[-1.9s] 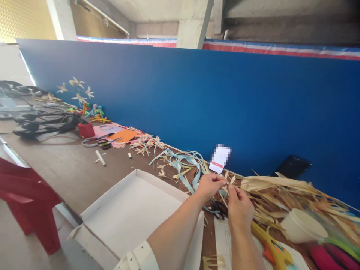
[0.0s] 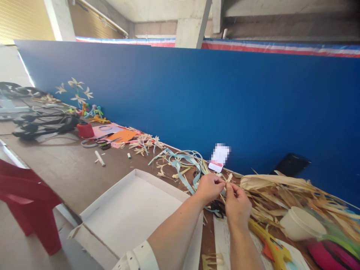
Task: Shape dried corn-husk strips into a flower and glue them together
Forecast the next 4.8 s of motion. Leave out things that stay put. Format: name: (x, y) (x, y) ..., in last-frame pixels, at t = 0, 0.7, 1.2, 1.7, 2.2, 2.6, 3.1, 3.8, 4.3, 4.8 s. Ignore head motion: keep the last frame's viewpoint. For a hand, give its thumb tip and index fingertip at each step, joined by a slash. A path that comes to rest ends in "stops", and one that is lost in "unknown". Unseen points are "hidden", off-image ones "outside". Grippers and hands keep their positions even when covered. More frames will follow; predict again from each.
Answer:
dried corn-husk strip: (228, 180) (268, 211) (236, 229) (237, 219) (225, 175) (225, 178) (223, 178) (220, 176) stops
left hand: (225, 183)/(227, 187) (232, 199)/(230, 200) (233, 236)/(231, 239) (237, 213)/(235, 218) (224, 176)/(224, 179) (225, 179)/(224, 181) (223, 179)/(222, 180) (218, 174)/(218, 175) stops
right hand: (229, 182)/(228, 184) (265, 220)/(261, 218) (238, 238)/(233, 227) (239, 209)/(235, 207) (225, 172)/(224, 173) (226, 175)/(225, 176) unknown

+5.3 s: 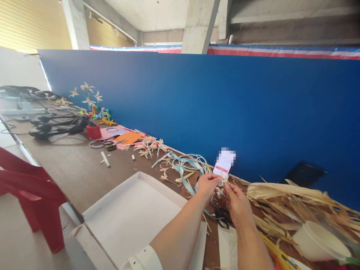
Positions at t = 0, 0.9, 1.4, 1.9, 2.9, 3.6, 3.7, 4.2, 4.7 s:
dried corn-husk strip: (223, 183) (223, 182) (221, 183) (220, 186) (254, 207) (247, 221) (247, 221) (246, 220) (246, 223)
left hand: (223, 177)/(222, 179) (225, 179)/(223, 179) (222, 177)/(221, 178) (220, 174)/(218, 176) (230, 196)/(231, 197) (230, 229)/(234, 232) (230, 228)/(234, 230) (229, 223)/(232, 225) (231, 226)/(233, 228)
right hand: (225, 184)/(224, 182) (222, 185)/(221, 183) (219, 185)/(221, 182) (220, 185)/(223, 184) (258, 195)/(261, 196) (255, 212)/(258, 213) (254, 212)/(257, 213) (253, 210)/(256, 210) (254, 215)/(257, 212)

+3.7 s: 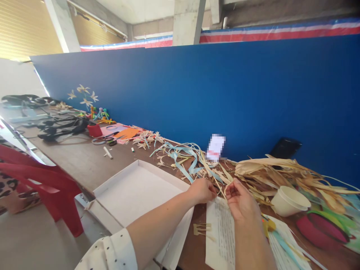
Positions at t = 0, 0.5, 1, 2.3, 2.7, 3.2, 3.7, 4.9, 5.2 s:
dried corn-husk strip: (227, 188) (226, 187) (225, 188) (224, 188) (225, 169) (212, 164) (221, 170) (221, 178) (226, 185)
left hand: (215, 196)/(218, 197) (214, 192)/(218, 194) (216, 194)/(218, 196) (216, 193)/(218, 193) (218, 183)/(220, 186) (212, 164)/(213, 165) (213, 170)/(215, 172) (219, 180)/(221, 183) (217, 179)/(220, 179)
right hand: (232, 180)/(236, 182) (231, 178)/(235, 179) (230, 180)/(234, 180) (229, 182)/(232, 181) (230, 161)/(235, 161) (214, 164)/(217, 163) (222, 164)/(225, 163) (219, 171)/(223, 169) (223, 177)/(227, 175)

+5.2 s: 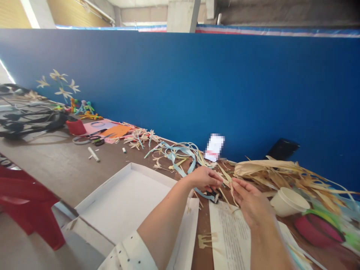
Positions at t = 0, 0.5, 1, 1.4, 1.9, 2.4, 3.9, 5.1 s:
dried corn-husk strip: (232, 191) (225, 196) (221, 186) (218, 188) (218, 191) (218, 191) (217, 184) (225, 195)
left hand: (222, 184)/(223, 183) (219, 178)/(217, 180) (225, 178)/(223, 179) (225, 178)/(220, 179) (225, 181)/(218, 181) (223, 181)/(217, 181) (223, 171)/(220, 179) (227, 180)/(224, 182)
right hand: (229, 182)/(231, 179) (225, 191)/(226, 187) (224, 181)/(225, 178) (220, 183)/(219, 183) (222, 187)/(219, 188) (224, 195)/(222, 193) (222, 186)/(218, 189) (233, 196)/(232, 192)

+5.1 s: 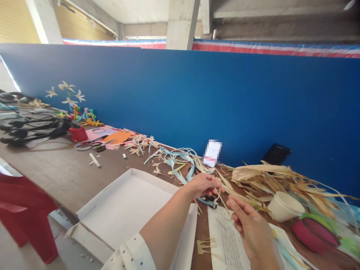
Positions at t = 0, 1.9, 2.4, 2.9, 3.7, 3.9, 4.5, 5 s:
yellow hot glue gun: (274, 233) (274, 233) (274, 233) (274, 233) (262, 229) (268, 221) (271, 194) (272, 201)
left hand: (224, 184)/(221, 187) (227, 188)/(223, 190) (228, 189)/(223, 191) (220, 179)/(217, 182) stops

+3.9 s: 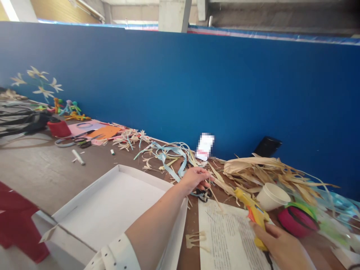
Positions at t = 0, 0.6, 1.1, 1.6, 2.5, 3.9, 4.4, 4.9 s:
yellow hot glue gun: (255, 212) (260, 187) (261, 194) (259, 204) (257, 227) hidden hidden (269, 227)
left hand: (211, 174)/(209, 176) (211, 172)/(209, 174) (212, 173)/(209, 175) (208, 181)/(207, 182) (206, 188)/(206, 190) stops
right hand: (251, 221)/(258, 237) (245, 197)/(247, 203) (248, 202)/(253, 218) (244, 207)/(247, 208) (255, 228)/(251, 224) unknown

